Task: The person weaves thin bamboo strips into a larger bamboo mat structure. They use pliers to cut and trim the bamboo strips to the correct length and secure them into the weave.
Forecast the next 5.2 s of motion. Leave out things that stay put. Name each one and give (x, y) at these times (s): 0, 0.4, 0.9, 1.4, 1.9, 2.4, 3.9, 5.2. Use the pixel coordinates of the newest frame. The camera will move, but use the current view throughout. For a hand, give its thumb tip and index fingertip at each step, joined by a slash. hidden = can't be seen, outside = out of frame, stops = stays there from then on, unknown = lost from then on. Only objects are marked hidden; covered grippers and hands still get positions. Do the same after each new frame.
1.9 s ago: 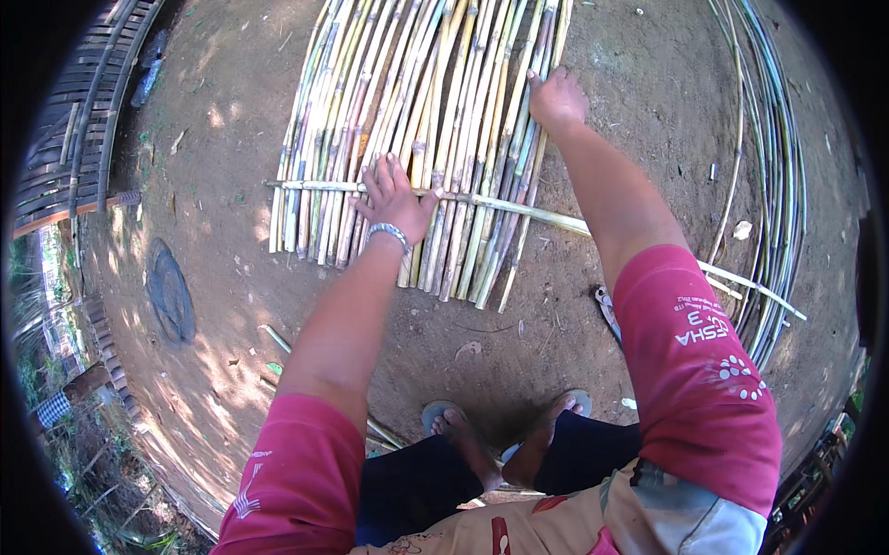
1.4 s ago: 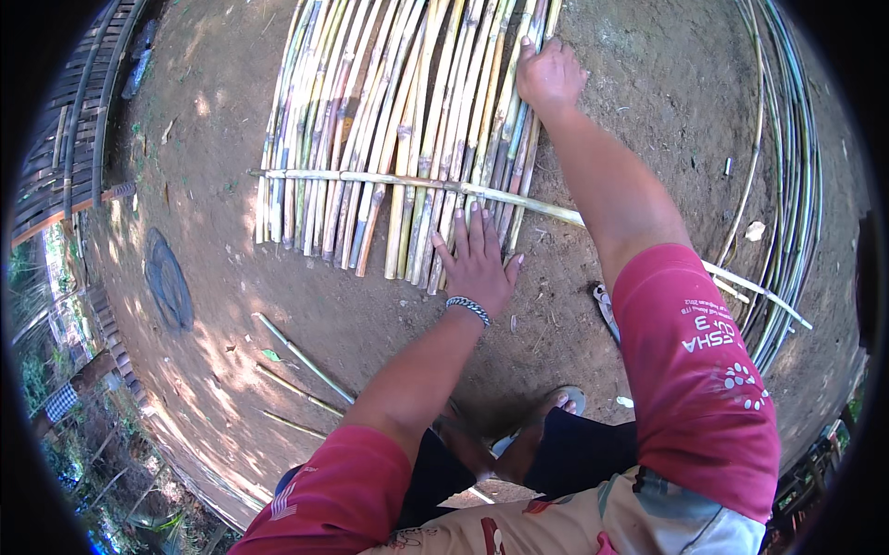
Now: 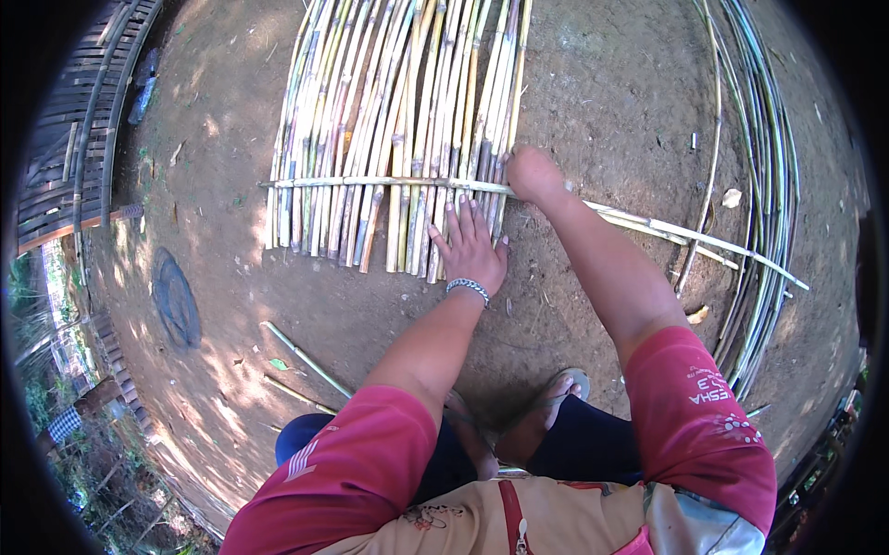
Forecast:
short piece of thin wire: hidden hidden (539, 205) (537, 366) (569, 330) (496, 333) (587, 306) (537, 324)
left hand: (502, 238)/(469, 203) (504, 242)/(468, 202) (493, 300)/(464, 256) (530, 357)/(537, 318) (556, 321)/(534, 276) (482, 307)/(490, 296) (382, 203)/(401, 191) (512, 270)/(534, 252)
right hand: (516, 167)/(517, 163) (517, 159)/(518, 161) (542, 211)/(548, 199) (515, 371)/(511, 344) (571, 341)/(571, 333) (502, 356)/(501, 336) (594, 320)/(582, 301) (540, 346)/(546, 328)

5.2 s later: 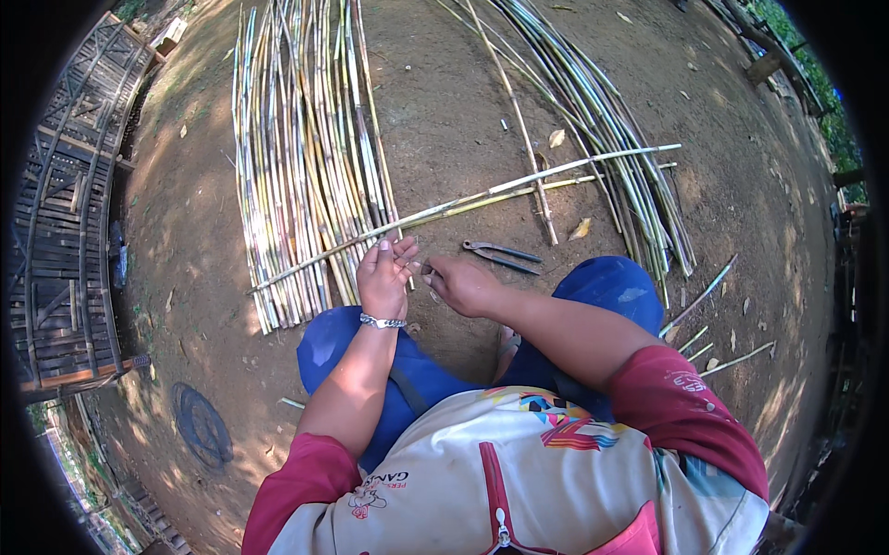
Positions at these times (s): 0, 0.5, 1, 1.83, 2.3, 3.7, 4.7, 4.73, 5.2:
pale tan bamboo cane: (518, 111) (518, 111) (518, 111) (518, 111) (492, 63) (440, 88) (438, 80) (435, 85) (432, 151)
short piece of thin wire: (420, 269) (407, 287) (422, 330) (407, 340) hidden hidden hidden hidden (357, 403)
left hand: (382, 242)/(396, 233) (387, 288)/(392, 285) (401, 354)/(401, 355) (384, 358)/(385, 355) (356, 395)/(357, 394) (349, 408)/(348, 405) stops
right hand: (430, 281)/(432, 273) (441, 287)/(445, 282) (459, 327)/(460, 319) (483, 300)/(474, 295) (534, 210)/(541, 208) (509, 207)/(513, 217) (492, 211)/(495, 221) (488, 213)/(492, 222) (461, 247)/(467, 234)

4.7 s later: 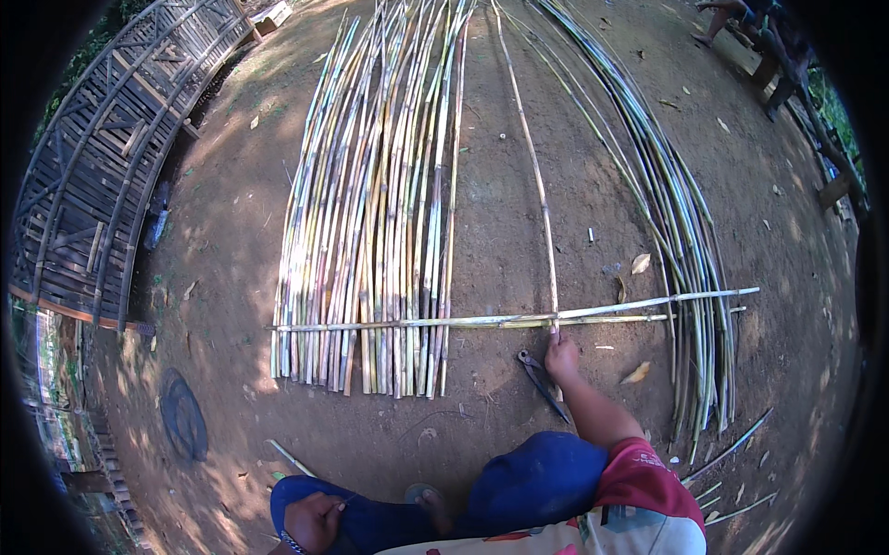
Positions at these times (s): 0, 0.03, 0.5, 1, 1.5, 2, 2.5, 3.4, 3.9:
pale tan bamboo cane: (535, 164) (531, 170) (508, 250) (458, 263) (456, 266) (457, 269) hidden hidden hidden
short piece of thin wire: hidden hidden (349, 501) (345, 504) (354, 507) (357, 506) (381, 517) outside hidden
left hand: (341, 507)/(341, 506) (341, 507)/(341, 505) (340, 508)/(341, 506) (336, 512)/(337, 510) (342, 516)/(343, 514) (348, 514)/(349, 511) (367, 526)/(368, 524) unknown
right hand: (553, 329)/(553, 339) (549, 331)/(549, 339) (509, 360)/(519, 346) (456, 373)/(464, 362) (451, 352)/(465, 340) (453, 364)/(466, 349) (505, 382)/(512, 357) unknown

